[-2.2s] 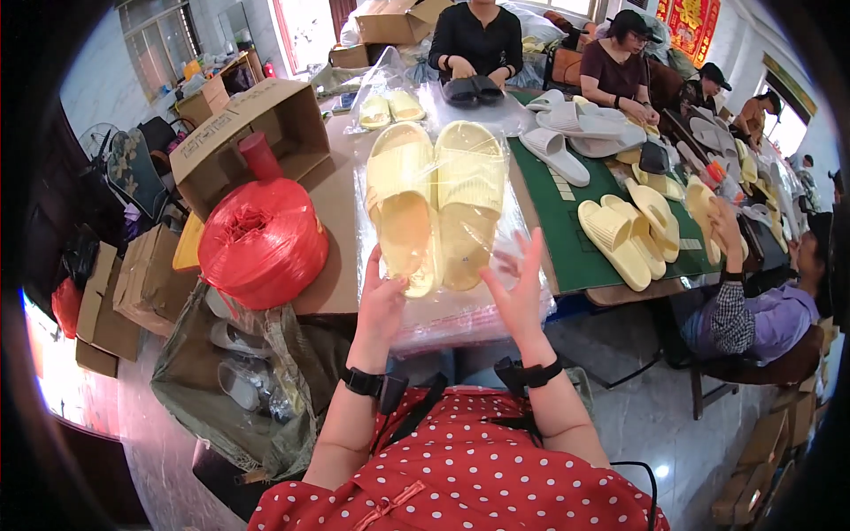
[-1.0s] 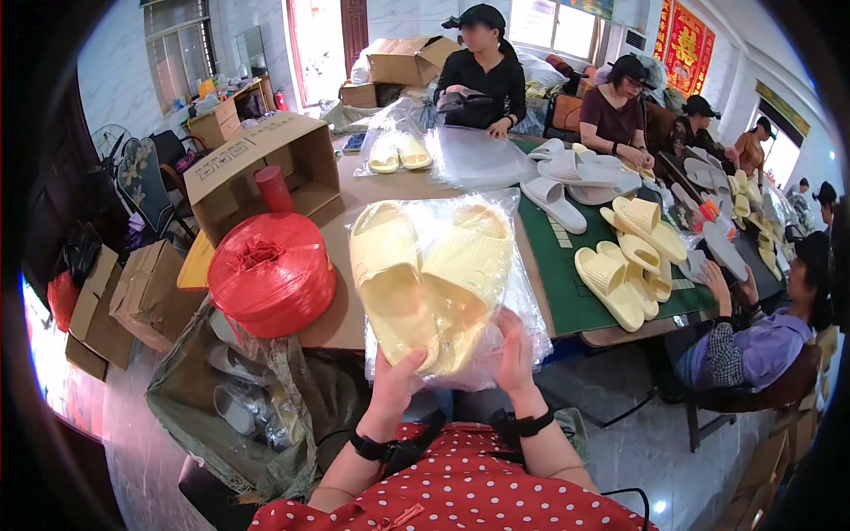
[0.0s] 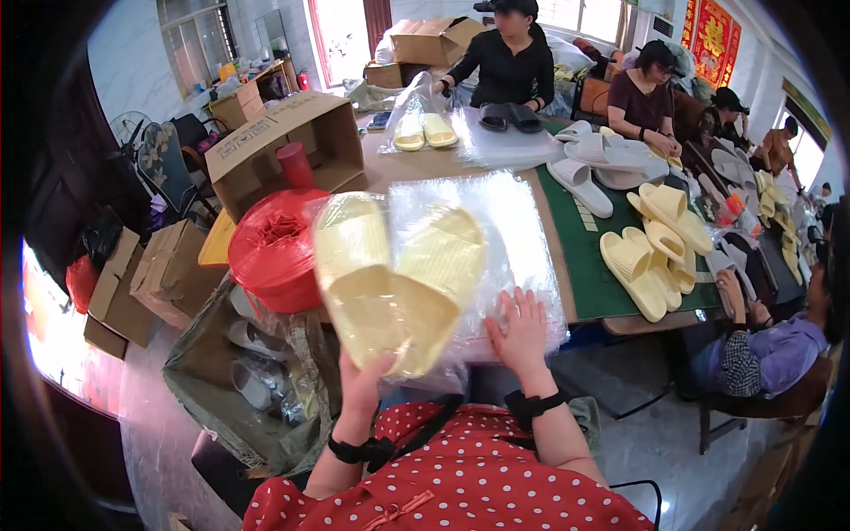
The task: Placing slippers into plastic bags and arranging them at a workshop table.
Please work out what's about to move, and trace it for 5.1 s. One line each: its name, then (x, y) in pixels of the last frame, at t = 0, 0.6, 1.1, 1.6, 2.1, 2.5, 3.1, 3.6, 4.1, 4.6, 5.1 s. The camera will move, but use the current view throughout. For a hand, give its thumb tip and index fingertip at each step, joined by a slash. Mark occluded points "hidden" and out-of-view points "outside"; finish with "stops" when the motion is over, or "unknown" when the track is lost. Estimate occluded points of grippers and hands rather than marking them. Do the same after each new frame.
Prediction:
yellow slipper pair in clear bag: (396, 283) (175, 347) (274, 333) hidden hidden hidden hidden hidden hidden hidden hidden
pair of yellow slippers: (640, 271) (640, 271) (640, 271) (640, 271) (640, 271) (640, 271) (640, 271) (638, 268) (599, 272) (596, 270) (600, 264)
left hand: (388, 355)/(374, 325) (213, 368)/(188, 377) (300, 339)/(263, 326) (314, 333)/(282, 317) (258, 306)/(240, 297) (392, 267)/(391, 250) (459, 312)/(453, 282) (456, 312)/(450, 280) (453, 311)/(449, 279) (460, 313)/(452, 282) unknown
right hand: (490, 321)/(506, 294) (493, 319)/(509, 293) (494, 318)/(510, 291) (499, 319)/(512, 292) (497, 318)/(511, 291) (493, 320)/(507, 292) (557, 301)/(567, 284) (626, 292)/(653, 278) (574, 293)/(608, 275) (598, 271)/(609, 279) (605, 264)/(613, 275)

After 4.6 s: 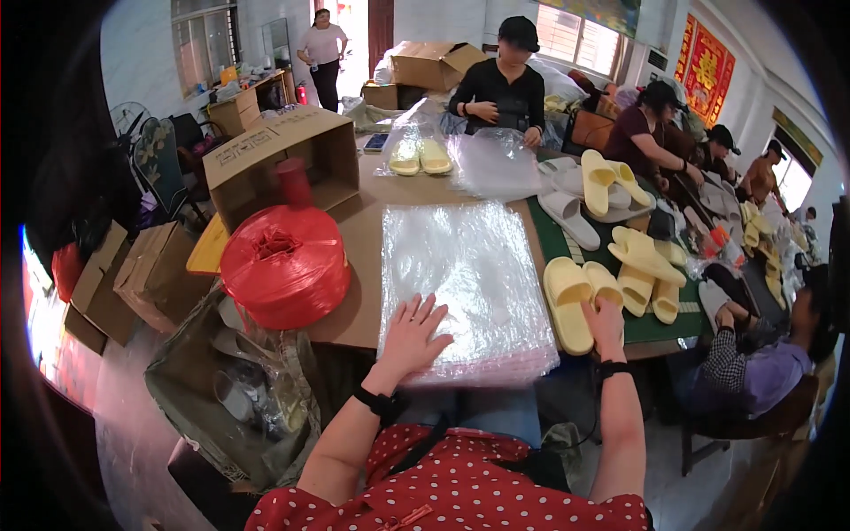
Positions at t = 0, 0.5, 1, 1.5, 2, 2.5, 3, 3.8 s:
pair of yellow slippers: (582, 300) (586, 294) (515, 295) (505, 306) (586, 333) (585, 343) (590, 343) (579, 346)
right hand: (584, 301)/(595, 308) (591, 294)/(598, 304) (523, 298)/(531, 305) (507, 304)/(517, 313) (594, 335)/(595, 350) (592, 351)/(589, 356) (600, 349)/(596, 351) (583, 364)/(585, 352)

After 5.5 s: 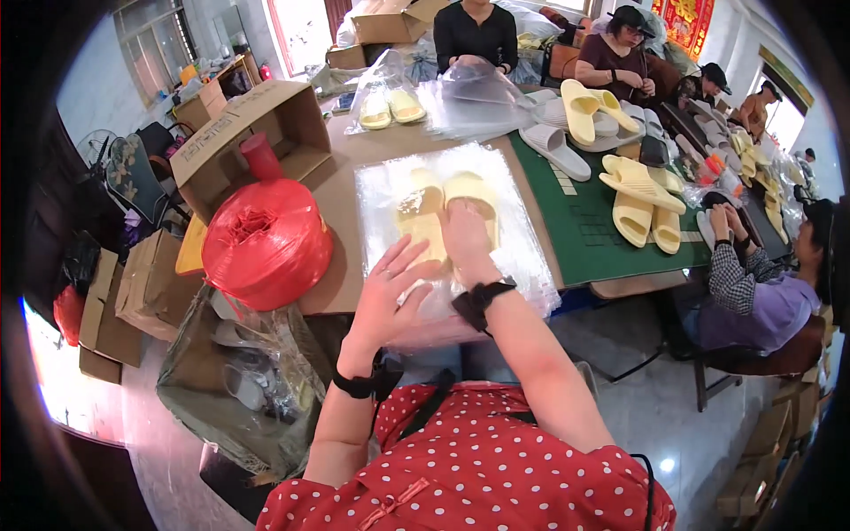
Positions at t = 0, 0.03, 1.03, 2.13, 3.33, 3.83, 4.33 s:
pair of yellow slippers: (446, 219) (446, 220) (444, 237) stops
left hand: (424, 291)/(434, 261) (421, 291)/(427, 258) (372, 314)/(371, 284) (366, 320)/(367, 288) (378, 277)/(383, 290) (393, 265)/(388, 289) (429, 270)/(425, 244)
right hand: (438, 216)/(448, 214) (437, 218)/(448, 214) (538, 285)/(540, 268) (559, 278)/(553, 259) (532, 264)/(529, 269) (517, 254)/(528, 230) (435, 297)/(429, 273)

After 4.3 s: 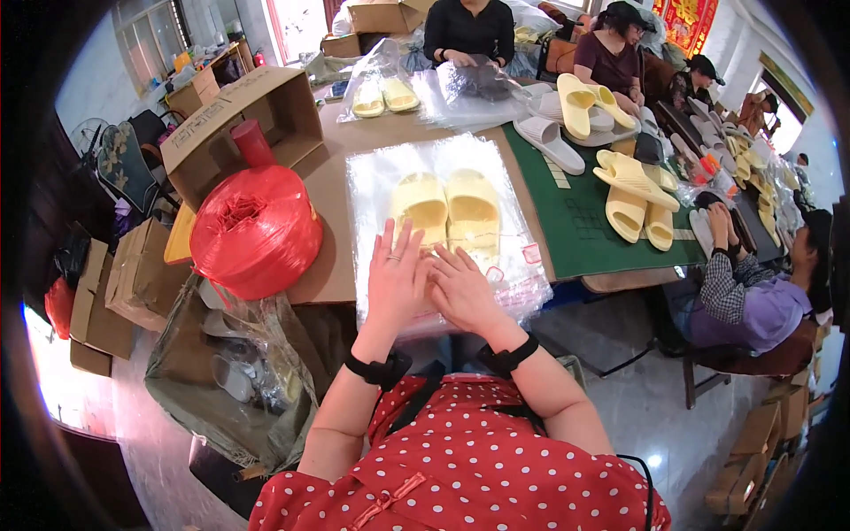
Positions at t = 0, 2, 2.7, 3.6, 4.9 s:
pair of yellow slippers: (446, 222) (446, 222) (452, 226) (460, 206) (383, 221)
clear plastic bag: (444, 219) (443, 223) (445, 220) (457, 201) (380, 219)
left hand: (424, 260)/(420, 233) (423, 269)/(389, 243) (429, 267)/(412, 240) (420, 300)/(404, 254) (391, 321)/(389, 287)

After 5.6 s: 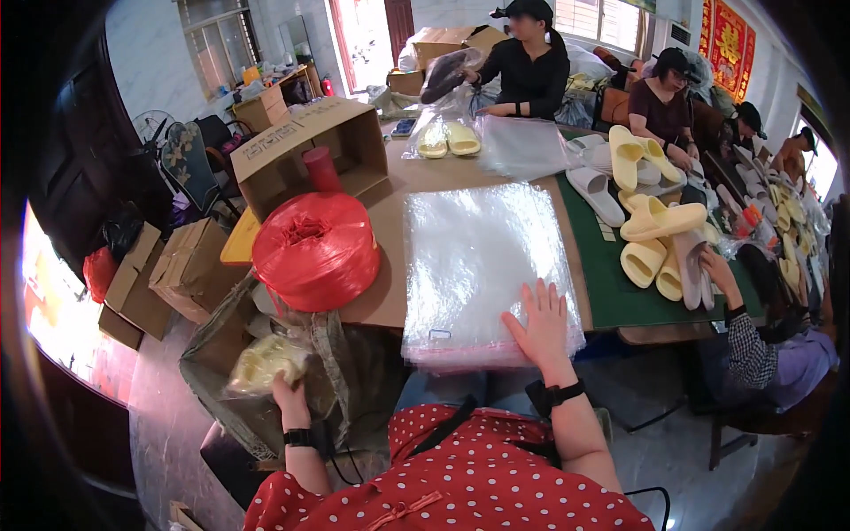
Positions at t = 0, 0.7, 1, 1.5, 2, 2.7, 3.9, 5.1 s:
pair of yellow slippers: (270, 364) (254, 330) (249, 354) (267, 373) stops
clear plastic bag: (270, 364) (254, 330) (249, 354) (267, 373) stops
pair of yellow slippers: (660, 218) (660, 218) (660, 218) (660, 218) (660, 218) (662, 229) (520, 264) (492, 269)
left hand: (284, 369)/(276, 363) (282, 334)/(283, 336) (273, 369)/(272, 372) (312, 316)/(271, 292) (470, 318)/(469, 291) stops
right hand: (505, 316)/(527, 284) (508, 318)/(527, 288) (503, 316)/(524, 284) (505, 316)/(527, 286) (526, 310)/(545, 292) (693, 241)/(701, 247) (549, 299)/(571, 281) (501, 265)/(524, 243)

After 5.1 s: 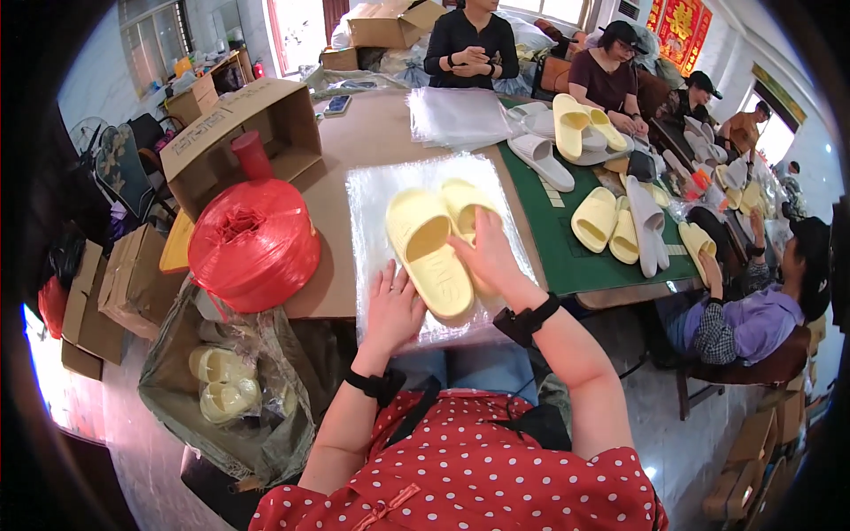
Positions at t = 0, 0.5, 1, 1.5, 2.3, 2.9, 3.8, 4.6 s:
pair of yellow slippers: (445, 246) (442, 244) (496, 241) (574, 280) (472, 333) (468, 304) (432, 238) (432, 238)
right hand: (451, 239)/(474, 215) (441, 245)/(455, 235) (498, 233)/(507, 241) (578, 285)/(572, 280) (492, 347)/(499, 339) (472, 306)/(482, 303) (438, 333)/(435, 305) (530, 318)/(519, 312)

